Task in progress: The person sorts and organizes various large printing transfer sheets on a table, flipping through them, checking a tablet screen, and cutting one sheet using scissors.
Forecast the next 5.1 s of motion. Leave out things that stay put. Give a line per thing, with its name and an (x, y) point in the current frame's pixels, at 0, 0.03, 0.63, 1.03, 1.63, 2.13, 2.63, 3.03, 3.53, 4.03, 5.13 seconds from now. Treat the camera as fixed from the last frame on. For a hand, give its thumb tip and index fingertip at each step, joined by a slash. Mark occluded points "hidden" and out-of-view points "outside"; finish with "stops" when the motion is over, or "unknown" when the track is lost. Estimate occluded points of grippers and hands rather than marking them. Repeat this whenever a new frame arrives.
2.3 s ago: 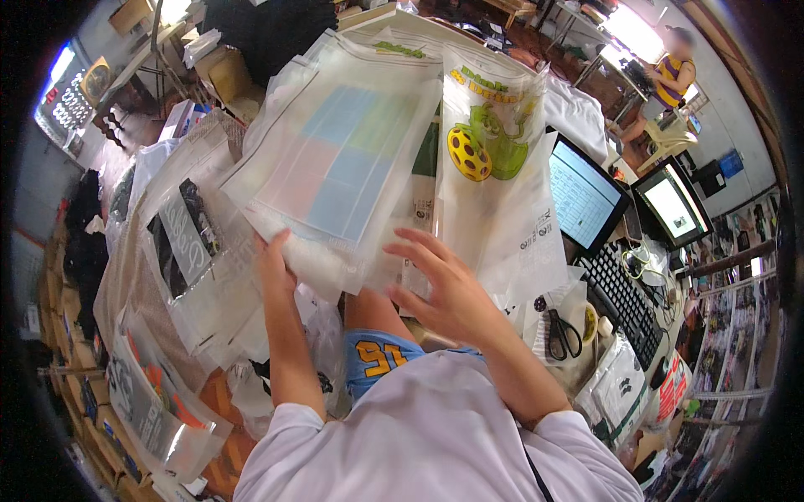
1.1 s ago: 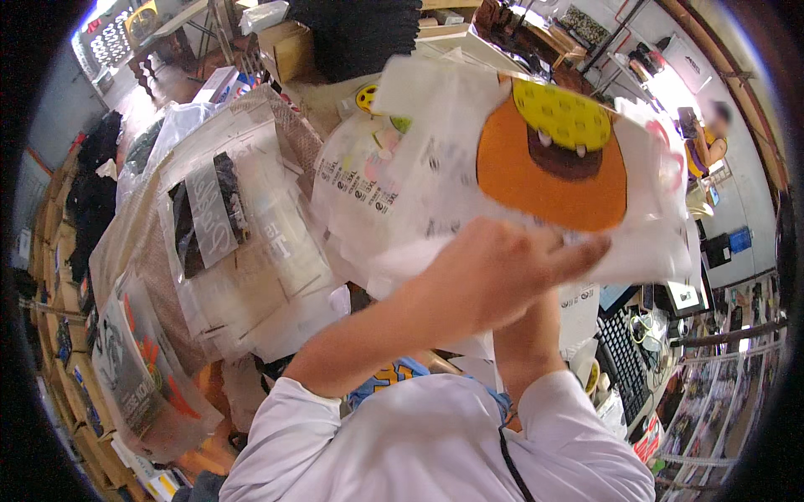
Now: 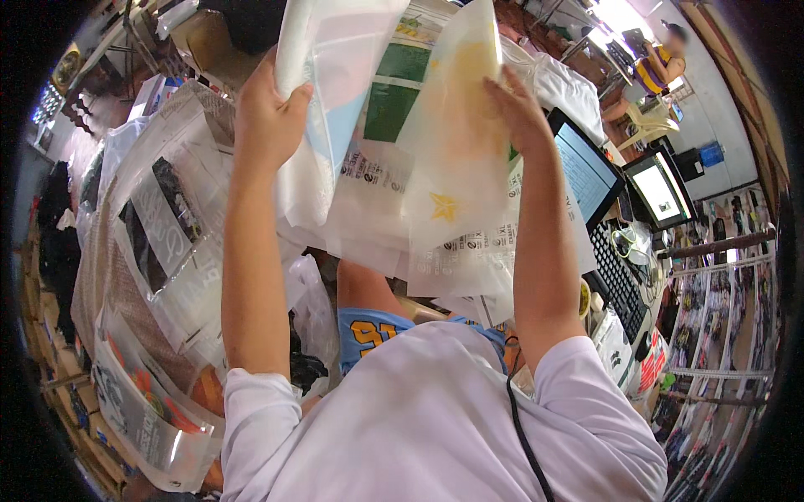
stack of transfer sheets with dog print on top: (329, 100) (328, 99) (287, 89) (281, 77) (279, 77) (265, 88) (253, 79) (270, 80) (264, 74) (261, 77) (260, 115)
green pickle print transfer sheet: (467, 125) (462, 117) (442, 112) (455, 119) (450, 120) (450, 116) (423, 131) (440, 120) (496, 75) (511, 52) (442, 103)
translucent transfer sheet with orange figure and yellow stars: (442, 157) (435, 149) (377, 85) (377, 85) (377, 85) (361, 118) (353, 119) (340, 119) (446, 57) (463, 40) (346, 78)
left hand: (305, 86)/(298, 47) (302, 84)/(295, 46) (270, 82)/(259, 53) (248, 85)/(233, 58) (239, 79)/(227, 57) (232, 81)/(222, 56) (227, 32)/(218, 5) (237, 33)/(233, 2) (209, 33)/(204, 5) (203, 44)/(197, 15) (214, 60)/(203, 25)
right hand: (485, 84)/(503, 69) (477, 84)/(496, 72) (356, 161)/(392, 117) (414, 181)/(413, 147) (385, 198)/(392, 145) (475, 154)/(467, 150) (478, 101)/(467, 86) (345, 201)/(356, 160) (555, 45)/(552, 45) (565, 15)/(556, 7) (391, 136)/(388, 127)

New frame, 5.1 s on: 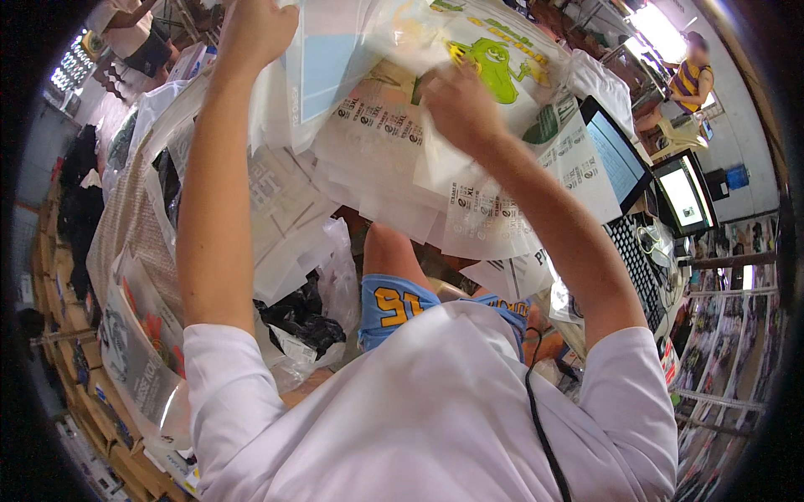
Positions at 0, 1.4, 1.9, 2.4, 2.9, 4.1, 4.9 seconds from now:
stack of transfer sheets with dog print on top: (320, 63) (301, 15) outside (448, 95) (452, 101) (499, 87) (527, 120)
translucent transfer sheet with orange figure and yellow stars: (402, 44) (418, 118) (403, 110) hidden hidden hidden hidden
left hand: (283, 8)/outside outside outside (418, 171)/(466, 142) (451, 195)/(453, 150) (435, 140)/(425, 101) (430, 139)/(423, 108)
right hand: (440, 100)/(437, 93) (452, 219)/(448, 207) (462, 114)/(464, 103) (499, 80)/(494, 87) (527, 121)/(545, 103) (501, 103)/(501, 95) (564, 134)/(557, 132)

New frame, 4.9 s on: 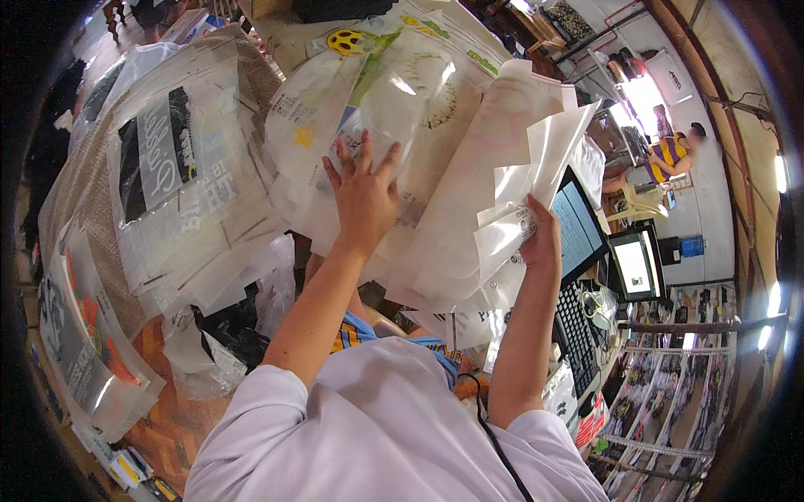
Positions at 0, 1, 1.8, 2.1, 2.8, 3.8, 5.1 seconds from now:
stack of transfer sheets with dog print on top: (496, 176) (502, 185) (482, 178) (475, 169) (491, 144) (470, 172) (452, 159)
left hand: (396, 179)/(396, 146) (401, 184)/(396, 152) (375, 172)/(349, 143) (387, 175)/(394, 150) (463, 220)/(479, 198) (382, 184)/(363, 154) (324, 173)/(329, 152)
right hand: (530, 196)/(523, 192) (534, 209)/(526, 202) (516, 199)/(512, 194) (518, 199)/(513, 195) (486, 193)/(484, 183) (510, 195)/(500, 188) (525, 255)/(545, 244)

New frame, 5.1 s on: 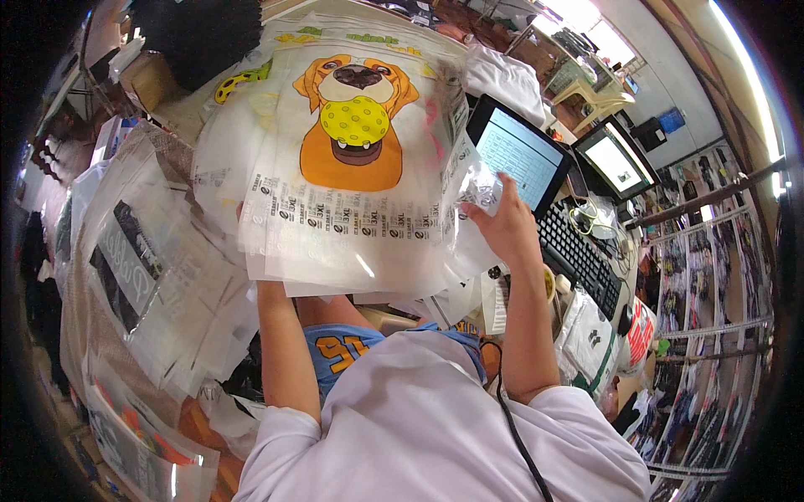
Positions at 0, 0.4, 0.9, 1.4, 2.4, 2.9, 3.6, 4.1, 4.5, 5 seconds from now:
stack of transfer sheets with dog print on top: (354, 148) (328, 141) (318, 128) (356, 122) (291, 121) (296, 125) (296, 128) (301, 129) (328, 130) (278, 124)
blue Dinkaholic cartoon transfer sheet: hidden hidden (427, 109) (427, 109) (497, 127) (643, 252) (589, 290) stops
left hand: (253, 217)/(253, 196) (236, 210)/(236, 196) (236, 247)/(227, 238) (352, 152)/(341, 110) (244, 149)/(242, 118) (242, 150)/(239, 116) (234, 151)/(212, 102) (234, 141)/(228, 102) (323, 133)/(316, 82) (271, 104)/(282, 90)
right hand: (471, 204)/(490, 184) (376, 142)/(378, 138) (305, 199)/(314, 193) (325, 228)/(331, 214) (660, 79)/(654, 74) (706, 340)/(704, 338) (613, 320)/(619, 303) (305, 206)/(338, 157) (301, 213)/(316, 164) (341, 154)/(363, 129)

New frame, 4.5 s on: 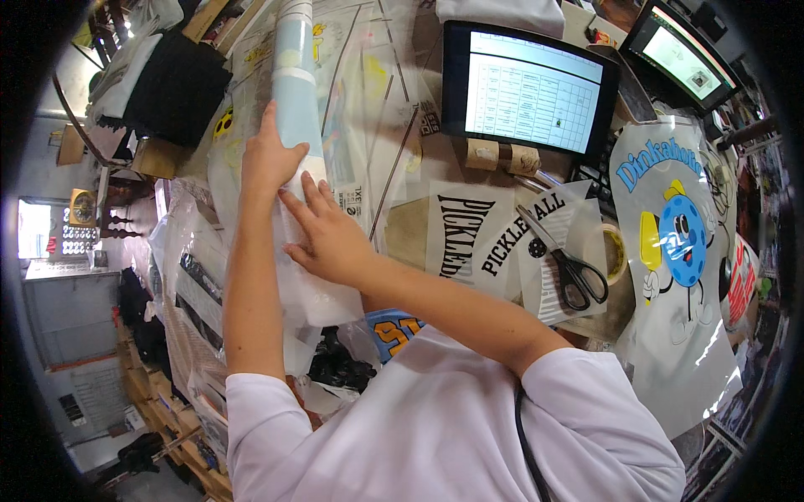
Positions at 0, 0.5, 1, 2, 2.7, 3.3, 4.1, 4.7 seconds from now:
stack of transfer sheets with dog print on top: (297, 144) (256, 158) (275, 158) (290, 156) (257, 155) (248, 161) (252, 159) (272, 158)
left hand: (300, 144)/(271, 100) (237, 147)/(244, 126) (268, 141)/(272, 123) (301, 147)/(299, 118) (262, 128)/(259, 125) (242, 134)/(238, 133) (258, 132)/(258, 135) (291, 142)/(279, 131)
right hand: (294, 241)/(292, 187) (330, 155)/(345, 117) (336, 121)/(354, 112) (359, 145)/(367, 119) (278, 167)/(268, 140) (331, 164)/(337, 130) (294, 168)/(276, 138) (307, 148)/(309, 148)

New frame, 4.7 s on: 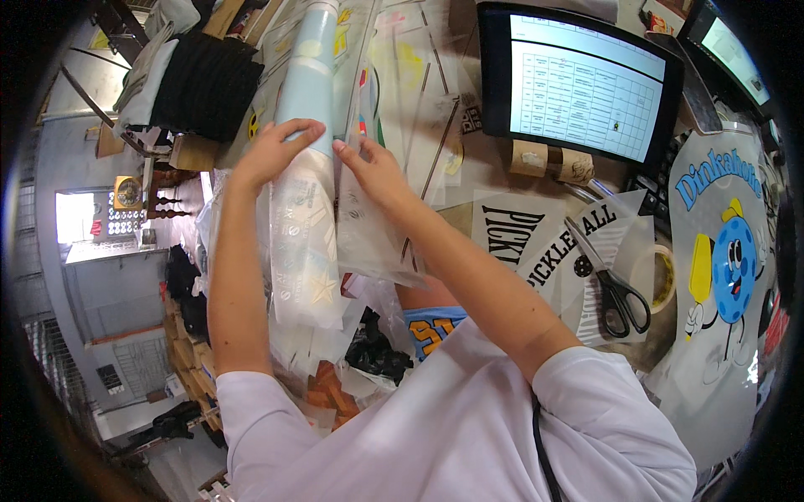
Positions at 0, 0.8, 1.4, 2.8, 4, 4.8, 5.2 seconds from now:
stack of transfer sheets with dog print on top: (304, 157) (322, 140) (270, 143) (296, 140) (338, 157) (346, 153) (346, 153)
left hand: (322, 141)/(311, 127) (352, 126)/(336, 121) (267, 124)/(260, 123) (300, 145)/(300, 118) (346, 215)/(312, 208) (513, 334)/(514, 306) (524, 324)/(527, 307)
right hand: (339, 148)/(343, 144) (356, 148)/(344, 144) (359, 148)/(347, 136) (370, 146)/(386, 113) (466, 67)/(446, 58) (687, 323)/(716, 291) (687, 358)/(708, 332)

